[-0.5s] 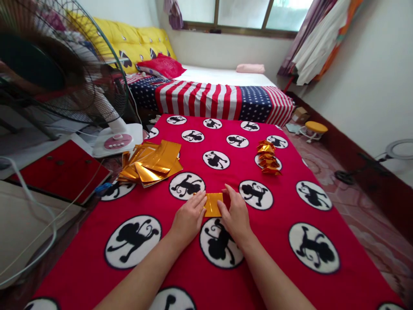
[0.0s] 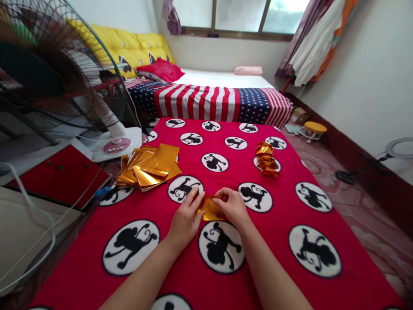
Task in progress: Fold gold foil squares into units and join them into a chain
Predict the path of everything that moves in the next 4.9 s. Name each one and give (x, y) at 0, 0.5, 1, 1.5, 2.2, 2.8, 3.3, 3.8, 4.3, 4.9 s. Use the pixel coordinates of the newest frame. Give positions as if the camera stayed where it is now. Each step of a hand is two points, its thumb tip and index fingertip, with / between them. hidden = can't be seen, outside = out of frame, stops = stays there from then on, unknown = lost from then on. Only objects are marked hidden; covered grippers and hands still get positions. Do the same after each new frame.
gold foil square with pale backing: (210, 208) (207, 207) (207, 208) (205, 209) (206, 209) (204, 207) (204, 207) (208, 183) (201, 195) (206, 192)
left hand: (202, 209)/(205, 192) (202, 196)/(200, 198) (202, 198)/(201, 198) (203, 199)/(204, 202) (196, 195)/(197, 200) (197, 194)/(194, 189) (197, 196)/(194, 184) (185, 189)/(190, 184) (193, 192)/(190, 184) (191, 190)/(187, 180)
right hand: (216, 200)/(216, 200) (215, 198)/(216, 199) (211, 196)/(210, 198) (208, 198)/(206, 201) (217, 198)/(215, 200) (209, 196)/(212, 190) (209, 200)/(211, 195) (223, 191)/(221, 192) (220, 207)/(211, 207) (215, 196)/(211, 193)

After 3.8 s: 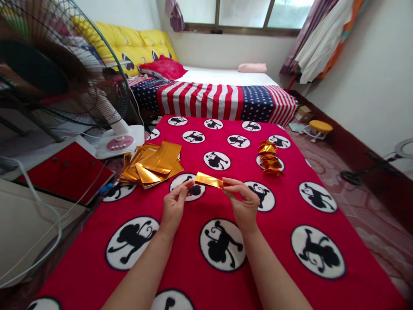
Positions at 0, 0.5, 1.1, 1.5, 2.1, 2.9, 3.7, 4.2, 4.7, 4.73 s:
gold foil square with pale backing: (210, 181) (203, 193) (207, 191) (209, 178) (210, 186) (207, 192) stops
left hand: (187, 187)/(192, 182) (195, 190)/(191, 182) (192, 189)/(189, 178) (200, 198)/(201, 187) (195, 197)/(200, 182) (195, 201)/(204, 197) (199, 194)/(199, 194) (198, 193)/(196, 194) (195, 192)/(194, 187) (195, 192)/(194, 187)
right hand: (225, 189)/(223, 191) (221, 206)/(213, 205) (216, 194)/(212, 191) (211, 198)/(213, 180) (231, 194)/(226, 174) (218, 203)/(213, 202) (220, 193)/(220, 198) stops

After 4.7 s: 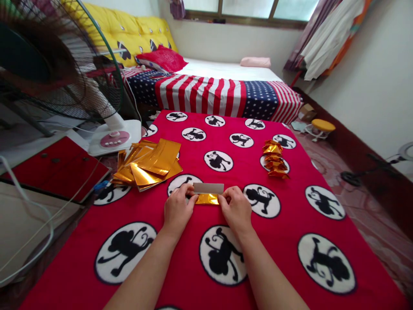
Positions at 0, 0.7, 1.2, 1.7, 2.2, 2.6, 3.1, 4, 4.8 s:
left hand: (195, 196)/(194, 190) (195, 194)/(193, 188) (194, 194)/(192, 189) (194, 194)/(195, 193) (194, 193)/(196, 192) (197, 195)/(198, 195) (197, 196)/(205, 196) stops
right hand: (222, 195)/(223, 201) (224, 195)/(223, 199) (223, 194)/(224, 199) (222, 194)/(224, 198) (223, 194)/(224, 198) (223, 194)/(224, 198) (224, 195)/(224, 197) (217, 200)/(220, 195) (197, 207)/(204, 184)

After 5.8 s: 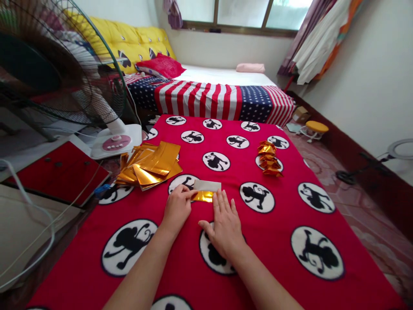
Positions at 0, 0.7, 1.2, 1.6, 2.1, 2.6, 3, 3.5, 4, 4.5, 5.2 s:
left hand: (190, 195)/(197, 191) (219, 222)/(215, 194) (197, 206)/(190, 186) (230, 226)/(223, 194) (206, 212)/(206, 193) (204, 212)/(206, 193) (201, 207)/(196, 188) (199, 203)/(196, 186) (194, 199)/(195, 185) (203, 209)/(207, 196) (205, 213)/(211, 199)
right hand: (199, 219)/(214, 194) (207, 218)/(213, 194) (202, 217)/(214, 194) (208, 217)/(210, 194) (211, 212)/(214, 192) (193, 218)/(204, 193) (202, 217)/(209, 195) (213, 193)/(217, 179) (220, 196)/(223, 193) (220, 198)/(221, 191) (221, 200)/(215, 195)

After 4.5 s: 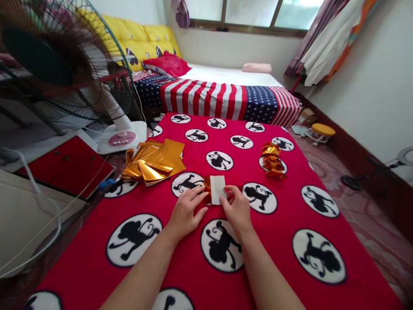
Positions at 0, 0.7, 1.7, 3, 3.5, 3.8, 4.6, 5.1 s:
left hand: (206, 207)/(210, 194) (208, 211)/(214, 197) (203, 204)/(212, 199) (209, 202)/(208, 205) (207, 201)/(206, 204) (206, 199)/(206, 204) (206, 199)/(205, 203) (206, 198)/(203, 200)
right hand: (223, 197)/(224, 190) (224, 199)/(218, 193) (221, 206)/(215, 199) (219, 208)/(217, 208) (216, 207)/(217, 208) stops

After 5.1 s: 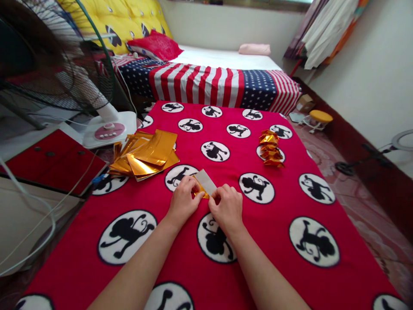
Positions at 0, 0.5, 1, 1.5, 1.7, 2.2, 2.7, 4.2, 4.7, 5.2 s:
left hand: (202, 191)/(199, 193) (201, 192)/(202, 194) (197, 193)/(204, 193) (197, 195)/(208, 195) (195, 199)/(208, 195) (193, 198)/(206, 193) (197, 196)/(206, 189) (201, 203)/(212, 199) (201, 203)/(211, 200) (201, 203)/(209, 203)
right hand: (213, 197)/(214, 199) (213, 200)/(212, 199) (211, 198)/(212, 199) (210, 196)/(212, 199) (210, 196)/(212, 199) (211, 194)/(206, 196) (209, 192)/(204, 192) (211, 184)/(209, 182) (215, 184)/(208, 182) (207, 199)/(208, 181)

